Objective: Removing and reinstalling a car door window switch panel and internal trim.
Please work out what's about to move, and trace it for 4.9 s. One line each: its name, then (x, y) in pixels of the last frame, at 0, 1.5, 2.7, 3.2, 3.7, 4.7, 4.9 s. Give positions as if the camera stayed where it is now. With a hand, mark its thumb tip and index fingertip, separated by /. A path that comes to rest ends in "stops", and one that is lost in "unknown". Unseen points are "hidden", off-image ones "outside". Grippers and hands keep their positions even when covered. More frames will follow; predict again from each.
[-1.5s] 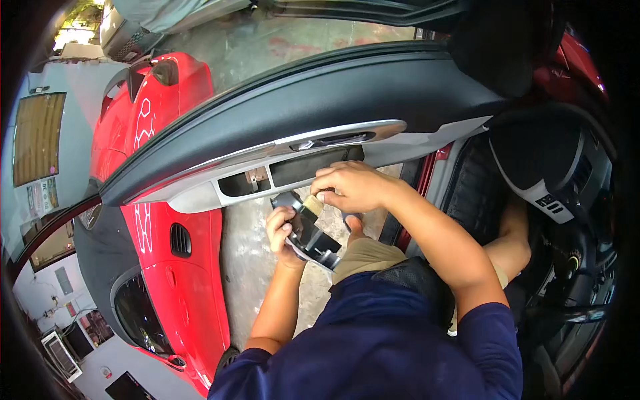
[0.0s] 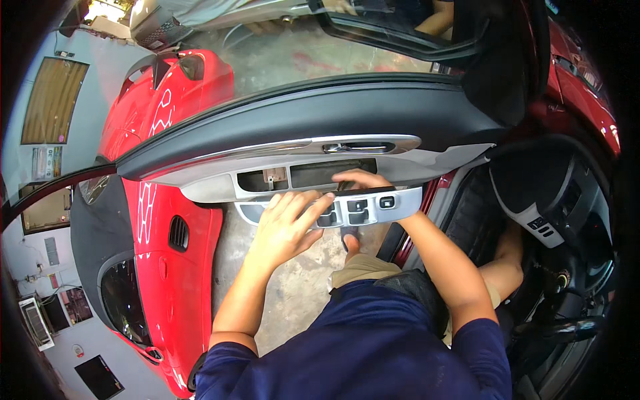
silver window switch panel: (330, 210) (303, 178) (301, 176) (280, 182) (282, 178) (288, 180) (287, 183)
dark red car door with gray inner trim: (310, 140) (310, 140) (310, 140) (310, 140) (310, 140) (301, 125) (299, 127)
left hand: (316, 230)/(326, 193) (302, 186)/(300, 155) (283, 188)/(278, 160) (262, 196)/(242, 168) (257, 193)/(242, 172) (170, 181)/(169, 184) (152, 188)/(165, 170)
right hand: (352, 203)/(337, 177) (372, 187)/(378, 157) (366, 177)/(362, 152) (303, 198)/(296, 179) (298, 189)/(293, 160) (310, 196)/(308, 171) (364, 219)/(370, 214)

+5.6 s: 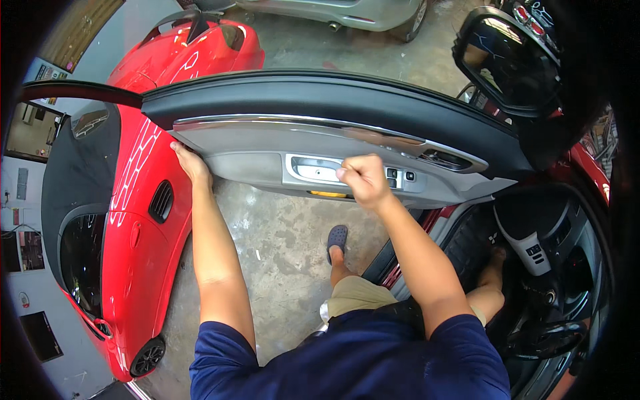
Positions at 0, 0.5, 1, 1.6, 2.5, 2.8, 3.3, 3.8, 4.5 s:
left hand: (171, 142)/(180, 136) (169, 145)/(175, 141) (174, 142)/(179, 136) (284, 160)/(268, 141) (337, 176)/(333, 146) (331, 179)/(325, 148) unknown
right hand: (341, 171)/(362, 181) (333, 171)/(354, 178) (267, 177)/(290, 174) (410, 179)/(412, 181) (410, 181)/(412, 164) (378, 183)/(378, 160) (331, 177)/(338, 148) (334, 187)/(347, 149) (352, 183)/(353, 170)

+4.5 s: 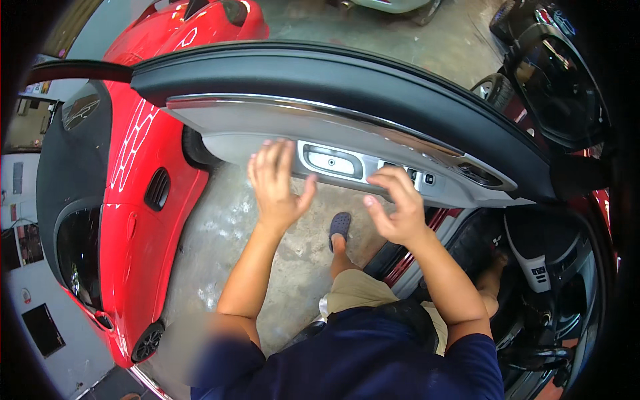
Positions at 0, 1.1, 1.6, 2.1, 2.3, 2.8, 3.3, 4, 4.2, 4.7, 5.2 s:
black-handled screwdriver: hidden hidden hidden hidden hidden hidden (458, 386) outside outside (454, 349) (452, 344)
left hand: (311, 177)/(292, 143) (398, 212)/(418, 181) (433, 259)/(451, 248) (529, 343)/(551, 335) (538, 345)/(556, 329) (546, 318)/(560, 303) (549, 315)/(561, 305) (525, 385)/(543, 378) outside/(524, 385) outside/(503, 384) (442, 340)/(440, 338)
right hand: (372, 194)/(374, 180) (454, 326)/(441, 333) (408, 337)/(403, 349) (403, 345)/(403, 344) (442, 361)/(439, 362) (470, 381)/(470, 382) (457, 388)/(456, 391) outside (494, 396)/(495, 391) (448, 355)/(455, 347) (454, 361)/(461, 346)

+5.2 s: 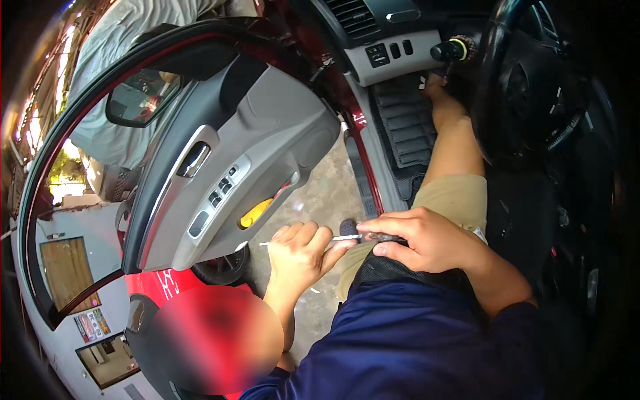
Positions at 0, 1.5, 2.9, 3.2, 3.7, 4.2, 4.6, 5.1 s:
black-handled screwdriver: (352, 237) (446, 210) (469, 166) stops
left hand: (351, 241)/(320, 245) (380, 215)/(376, 190) (308, 177)/(302, 169) (290, 196)/(285, 187) (312, 176)/(305, 169) (300, 190)/(294, 182) (311, 179)/(305, 172) (315, 177)/(307, 169)
right hand: (380, 250)/(364, 227) (455, 228)/(450, 219) (463, 184)/(475, 189) (467, 181)/(479, 188) (465, 182)/(477, 188) stops

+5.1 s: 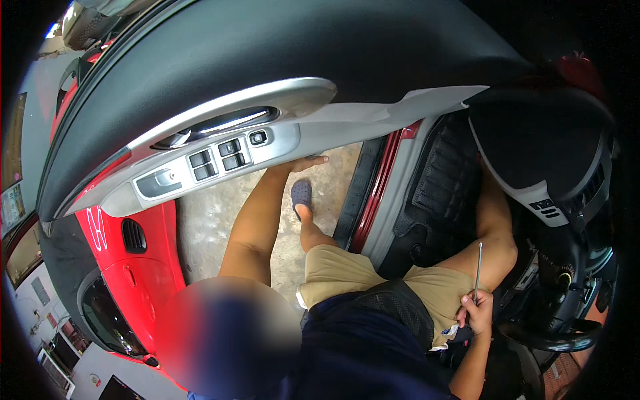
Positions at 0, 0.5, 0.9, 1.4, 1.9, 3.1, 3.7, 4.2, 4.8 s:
black-handled screwdriver: (477, 282) (476, 280) (475, 282) (476, 280) (477, 277) (475, 273) (419, 315) (430, 314) (469, 276)
small screw: hidden hidden hidden hidden hidden (314, 172) (357, 277) (392, 296) hidden
left hand: (328, 161)/(318, 138) (308, 161)/(298, 141) (323, 139)/(317, 130) (324, 132)/(318, 124) (327, 132)/(322, 124) (308, 177)/(311, 168) (340, 277)/(357, 266) (382, 298)/(387, 287) (328, 246)/(324, 244)
right hand: (463, 296)/(466, 304) (463, 295)/(464, 302) (463, 295)/(465, 303) (463, 295)/(465, 302) (466, 291)/(465, 301) (463, 289)/(462, 296) (435, 332)/(440, 326) (428, 330)/(438, 320) (459, 292)/(466, 286)

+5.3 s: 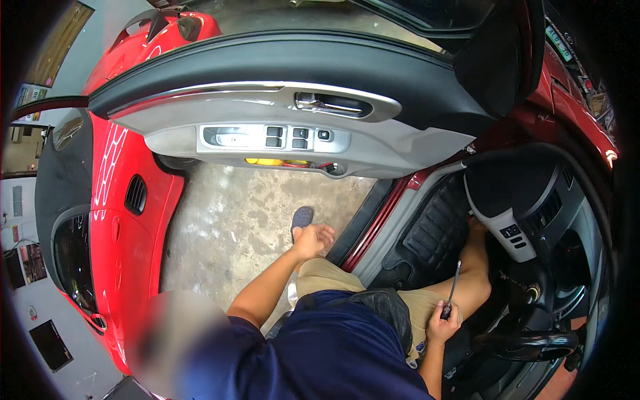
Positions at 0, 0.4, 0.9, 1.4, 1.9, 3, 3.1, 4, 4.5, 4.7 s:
dark red car door with gray inner trim: (290, 103) (290, 103) (290, 103) (290, 103) (290, 103) (290, 103) (290, 103) (270, 213) (320, 280) (320, 280)
black-handled screwdriver: (452, 294) (452, 296) (448, 291) (417, 308) (331, 266) (181, 185) (179, 174) (156, 187) (179, 258) (178, 262)
left hand: (325, 241)/(333, 235) (346, 260)/(347, 259) (294, 256)/(293, 255) (297, 258)/(297, 259) (272, 262)/(273, 259) (127, 211)/(136, 218) (101, 150)/(107, 148) (87, 210)/(97, 177) (146, 212)/(161, 223) (261, 142)/(268, 142)
right hand: (442, 301)/(445, 302) (442, 302)/(445, 305) (440, 302)/(443, 302) (411, 316)/(418, 317) (338, 276)/(345, 274) (185, 191)/(192, 181) (183, 180)/(186, 171) (143, 213)/(151, 208) (171, 254)/(178, 262) (170, 258)/(176, 265)

